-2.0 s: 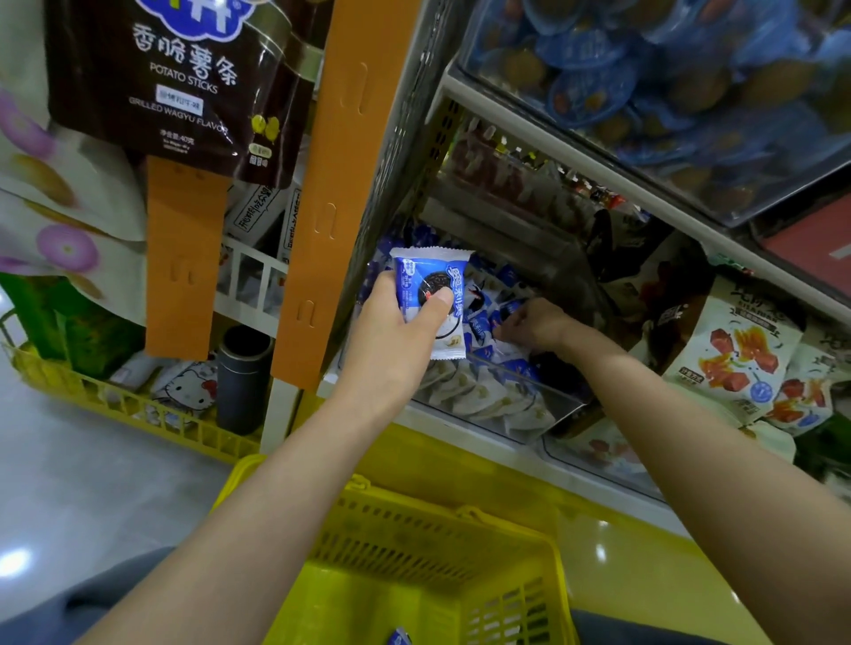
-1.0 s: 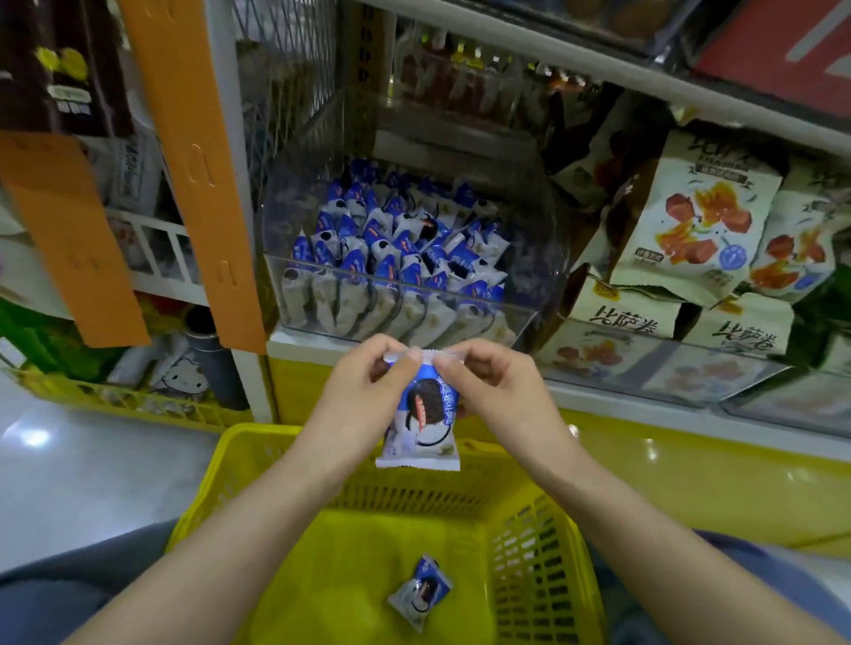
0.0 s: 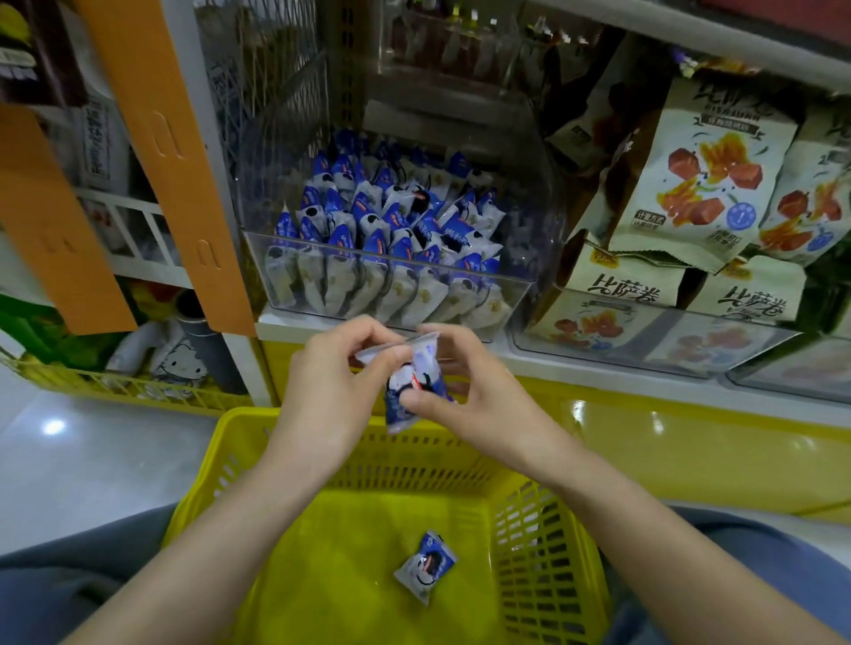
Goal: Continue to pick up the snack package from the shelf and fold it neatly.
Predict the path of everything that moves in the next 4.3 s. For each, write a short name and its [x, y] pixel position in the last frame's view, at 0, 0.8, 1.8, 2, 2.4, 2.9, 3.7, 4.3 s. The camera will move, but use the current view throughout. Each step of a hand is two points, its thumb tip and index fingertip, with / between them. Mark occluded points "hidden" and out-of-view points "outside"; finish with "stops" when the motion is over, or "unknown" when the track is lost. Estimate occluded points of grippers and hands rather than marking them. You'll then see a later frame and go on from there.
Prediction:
blue and white cookie packet: [412, 382] [425, 406] [427, 359] [432, 355] [428, 373] [435, 369] [469, 197] [436, 162]
left hand: [405, 343]/[410, 354] [431, 348]/[420, 372] [419, 343]/[405, 308] [446, 364]/[432, 317] [414, 343]/[418, 326] [438, 352]/[442, 353] [366, 229]/[371, 213] [361, 240]/[363, 248]
right hand: [394, 393]/[404, 338] [437, 350]/[433, 357] [438, 341]/[408, 348] [436, 343]/[426, 349] [414, 364]/[415, 340] [400, 396]/[435, 329] [473, 199]/[481, 177] [436, 175]/[449, 167]

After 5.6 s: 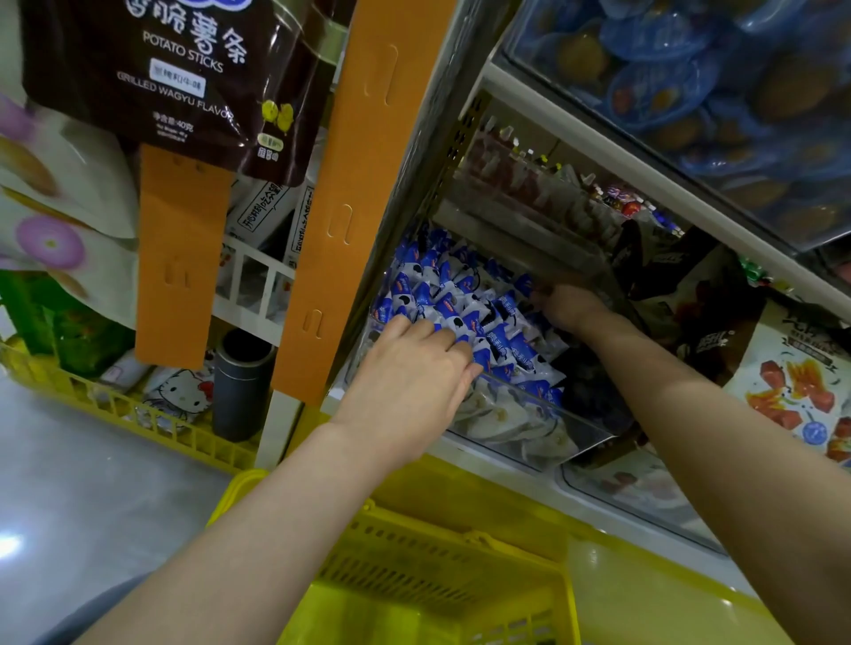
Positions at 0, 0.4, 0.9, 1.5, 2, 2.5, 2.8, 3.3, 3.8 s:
blue and white cookie packet: hidden hidden [542, 279] [529, 424] [521, 490] [550, 463] [547, 491] [553, 488] [538, 455]
left hand: [479, 355]/[459, 354] [480, 354]/[461, 354] [485, 353]/[479, 343] [538, 430]/[525, 391] [512, 417]/[512, 447] [547, 458]/[554, 453] [561, 490]/[569, 460] [539, 468]/[572, 455] [498, 417]/[537, 433]
right hand: [529, 290]/[533, 300] [519, 309]/[535, 311] [563, 253]/[559, 252] [546, 392]/[537, 391] [514, 468]/[527, 449] [556, 461]/[535, 439] [559, 470]/[507, 449] [559, 458]/[523, 448] [539, 513]/[545, 431]

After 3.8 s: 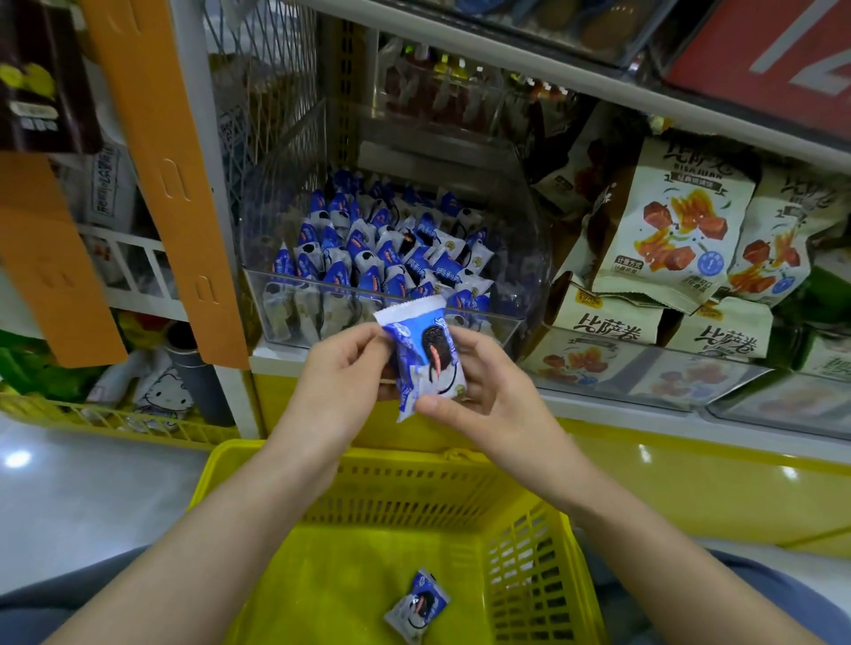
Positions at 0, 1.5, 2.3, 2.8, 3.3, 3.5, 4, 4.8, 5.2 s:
blue and white cookie packet: [425, 355] [320, 177] [336, 190] [397, 237] [363, 240] [342, 214] [311, 204] [400, 264] [424, 355]
blue and white cookie packet: hidden hidden [455, 205] [365, 176] [417, 192] [448, 190] [463, 224] hidden hidden
left hand: [390, 331]/[426, 336] [332, 169]/[320, 153] [329, 170]/[330, 167] [423, 191]/[428, 193] [383, 212]/[385, 188] [343, 183]/[337, 182] [312, 172]/[291, 179] [411, 234]/[394, 219] [424, 312]/[410, 325]
right hand: [416, 404]/[428, 331] [467, 250]/[481, 230] [468, 170]/[476, 177] [416, 188]/[405, 198] [425, 185]/[420, 197] [455, 174]/[468, 185] [460, 230]/[471, 230] [456, 202]/[417, 245] [438, 319]/[429, 328]

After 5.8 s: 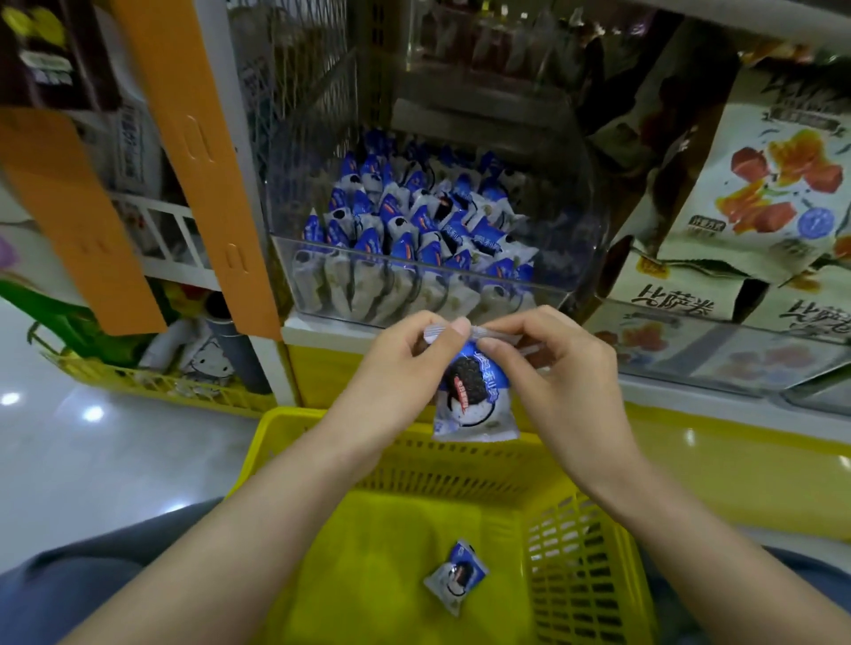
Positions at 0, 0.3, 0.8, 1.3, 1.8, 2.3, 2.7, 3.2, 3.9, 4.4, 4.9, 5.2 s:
blue and white cookie packet: [472, 386] [477, 343] [469, 374] [484, 422] [494, 320] [467, 341] [478, 349] [459, 387] [432, 343] [472, 247] [503, 148] [509, 175]
left hand: [468, 321]/[471, 350] [470, 350]/[460, 326] [455, 336]/[471, 348] [474, 351]/[484, 368] [436, 311]/[474, 357] [465, 325]/[481, 313] [481, 360]/[472, 303] [440, 368]/[444, 344] [469, 356]/[463, 322] [451, 248]/[441, 218] [372, 226]/[380, 242] [388, 235]/[379, 242]
right hand: [479, 338]/[471, 333] [519, 322]/[509, 322] [476, 372]/[488, 331] [476, 354]/[478, 363] [528, 313]/[524, 303] [495, 337]/[478, 337] [491, 336]/[475, 344] [445, 380]/[449, 364] [431, 402]/[442, 325] [489, 253]/[480, 236] [509, 151]/[526, 142] [514, 178]/[524, 166]

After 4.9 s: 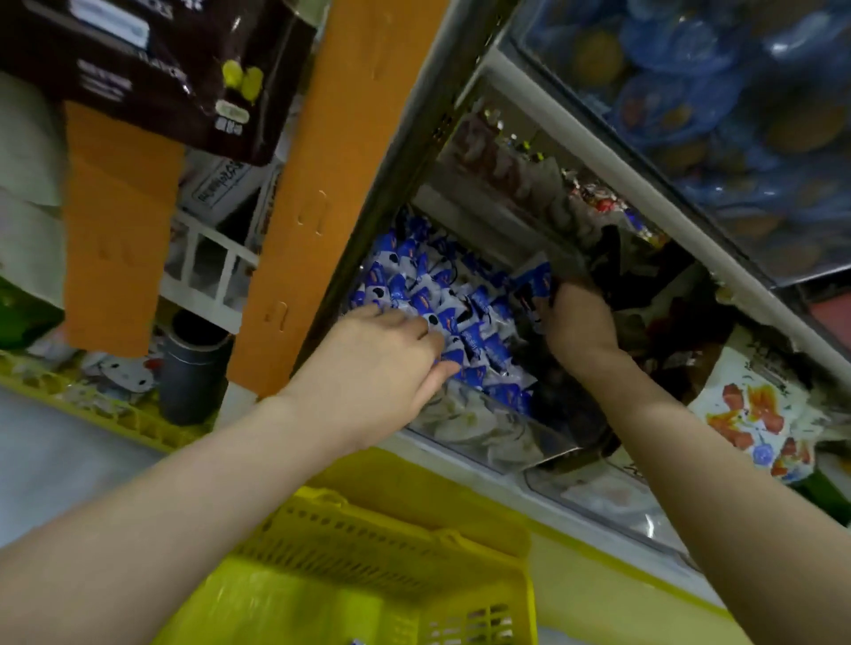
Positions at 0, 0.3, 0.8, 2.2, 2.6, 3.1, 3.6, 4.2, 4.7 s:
blue and white cookie packet: [535, 286] [524, 303] hidden hidden hidden hidden hidden hidden hidden
blue and white cookie packet: hidden hidden hidden [453, 238] [473, 466] [470, 500] [471, 513] [489, 540] [485, 496]
left hand: [463, 355]/[435, 349] [463, 360]/[432, 348] [464, 360]/[438, 359] [429, 360]/[424, 357] [484, 407]/[487, 424] [462, 446]/[456, 494] [475, 446]/[472, 485] [480, 466]/[487, 502] [485, 484]/[483, 475]
right hand: [541, 292]/[553, 288] [530, 309]/[537, 299] [522, 324]/[518, 315] [495, 215]/[489, 212] [487, 426]/[498, 424] [453, 509]/[458, 479] [461, 522]/[466, 484] [497, 488]/[495, 506] [506, 482]/[496, 468]

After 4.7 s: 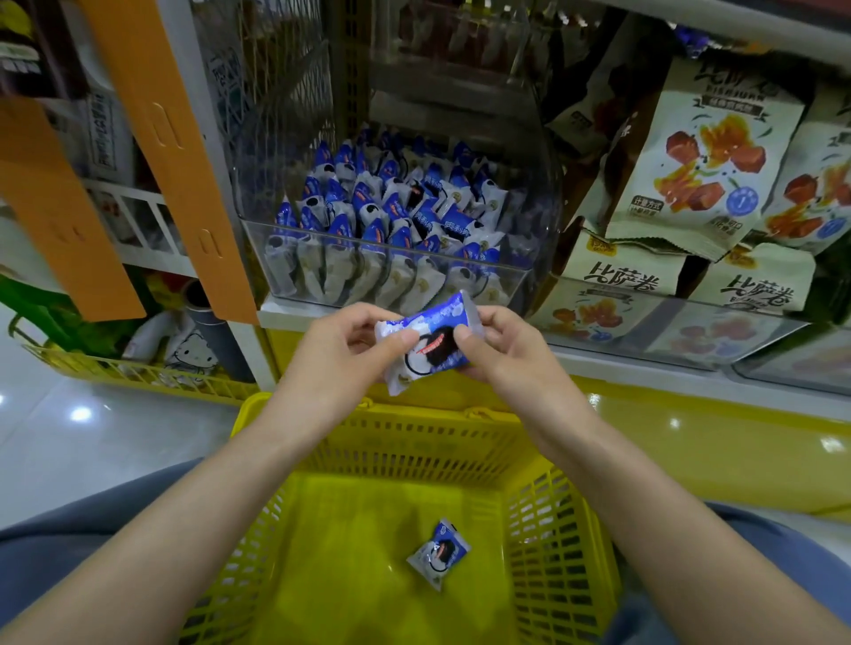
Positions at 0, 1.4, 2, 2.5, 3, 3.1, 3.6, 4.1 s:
blue and white cookie packet: [429, 342] [440, 331] [435, 321] [439, 387] [464, 343] [461, 342] [429, 343] [410, 336]
left hand: [416, 327]/[417, 322] [428, 346]/[424, 326] [400, 321]/[406, 310] [416, 340]/[424, 354] [444, 377]/[444, 370] [425, 357]/[423, 368] [385, 313]/[386, 324] [385, 319]/[402, 297]
right hand: [451, 325]/[445, 318] [452, 320]/[432, 327] [444, 336]/[440, 326] [426, 339]/[427, 345] [491, 307]/[479, 317] [493, 310]/[482, 319] [457, 320]/[440, 321] [429, 360]/[411, 331]

